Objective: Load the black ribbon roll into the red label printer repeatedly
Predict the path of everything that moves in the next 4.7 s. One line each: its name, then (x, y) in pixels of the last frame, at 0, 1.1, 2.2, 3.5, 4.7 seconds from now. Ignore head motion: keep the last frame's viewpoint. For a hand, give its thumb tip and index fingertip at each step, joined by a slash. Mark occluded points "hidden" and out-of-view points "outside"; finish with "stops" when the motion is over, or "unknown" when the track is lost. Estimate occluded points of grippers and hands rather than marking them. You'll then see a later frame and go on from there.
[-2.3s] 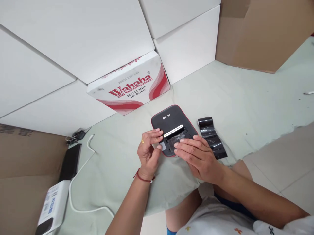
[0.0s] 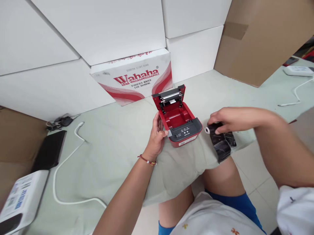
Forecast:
black ribbon roll: hidden (175, 119) hidden (175, 123) (203, 124)
left hand: (168, 131)/(161, 111) (167, 131)/(161, 112) (165, 132)/(171, 127) (170, 132)/(159, 111) (169, 132)/(159, 112)

